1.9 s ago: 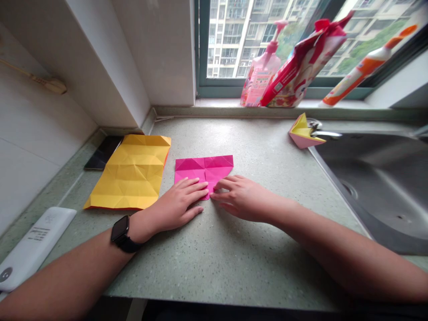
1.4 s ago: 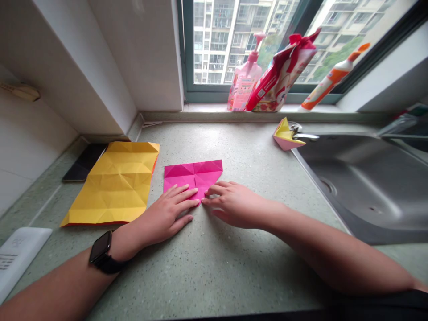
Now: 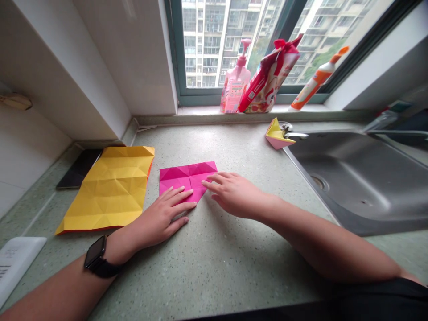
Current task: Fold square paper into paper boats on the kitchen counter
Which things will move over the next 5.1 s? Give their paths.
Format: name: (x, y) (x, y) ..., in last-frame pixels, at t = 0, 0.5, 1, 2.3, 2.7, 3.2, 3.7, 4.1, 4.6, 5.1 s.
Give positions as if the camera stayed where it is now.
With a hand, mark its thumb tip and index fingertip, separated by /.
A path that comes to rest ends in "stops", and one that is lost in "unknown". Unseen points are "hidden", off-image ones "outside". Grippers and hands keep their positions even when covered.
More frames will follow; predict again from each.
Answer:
left hand: (188, 220)/(198, 207) (188, 221)/(198, 207) (187, 221)/(196, 211) (187, 220)/(196, 212) (187, 219)/(196, 212) (186, 220)/(196, 211) (176, 209)/(184, 198) (169, 209)/(184, 202) (168, 209)/(187, 206) (171, 199)/(175, 199)
right hand: (212, 193)/(204, 184) (213, 200)/(206, 195) (209, 211)/(195, 209) (225, 184)/(216, 183) (225, 182)/(218, 180) (216, 197)/(204, 194) (212, 206)/(195, 205) (209, 204)/(196, 205) (208, 204)/(196, 205) (217, 203)/(198, 206)

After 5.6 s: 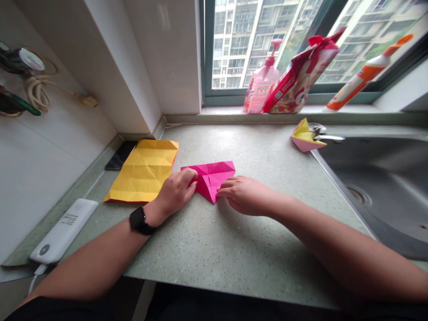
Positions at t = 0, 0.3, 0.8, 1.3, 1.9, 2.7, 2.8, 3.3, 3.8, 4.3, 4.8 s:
left hand: (195, 182)/(198, 180) (199, 185)/(204, 184) (203, 189)/(207, 186) (202, 189)/(205, 184) (201, 188)/(207, 184) (204, 192)/(210, 191) (205, 195)/(211, 195) (206, 208)/(215, 206) (204, 206)/(208, 198) (191, 196)/(190, 196) (184, 188)/(179, 190)
right hand: (229, 197)/(218, 202) (227, 199)/(220, 204) (220, 197)/(210, 196) (220, 196)/(208, 192) (221, 194)/(207, 187) stops

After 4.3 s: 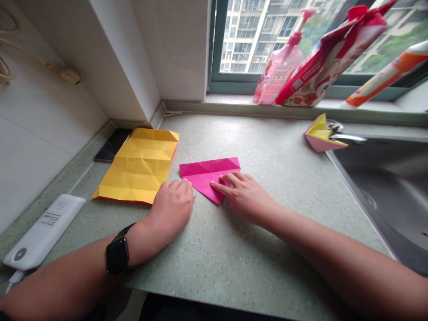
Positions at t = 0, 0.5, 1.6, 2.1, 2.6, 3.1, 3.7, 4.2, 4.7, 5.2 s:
left hand: (192, 195)/(190, 195) (184, 186)/(179, 188) (208, 230)/(218, 204) (206, 221)/(209, 200) (194, 198)/(191, 189) (187, 187)/(185, 179) (206, 222)/(219, 204) stops
right hand: (227, 193)/(211, 184) (226, 192)/(211, 183) (225, 194)/(211, 184) (226, 194)/(211, 186) (227, 194)/(211, 185) (226, 193)/(211, 185) (228, 199)/(216, 199) (229, 205)/(222, 206) (245, 177)/(240, 180) (224, 201)/(213, 198)

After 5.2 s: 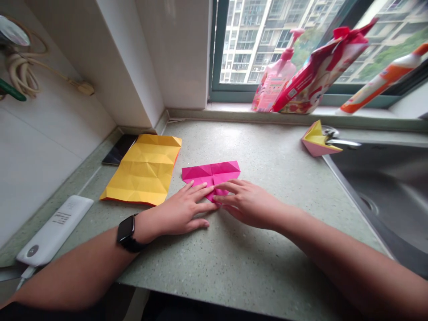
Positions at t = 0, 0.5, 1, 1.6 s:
left hand: (208, 226)/(220, 208) (205, 213)/(209, 204) (188, 191)/(186, 190) (202, 203)/(205, 195)

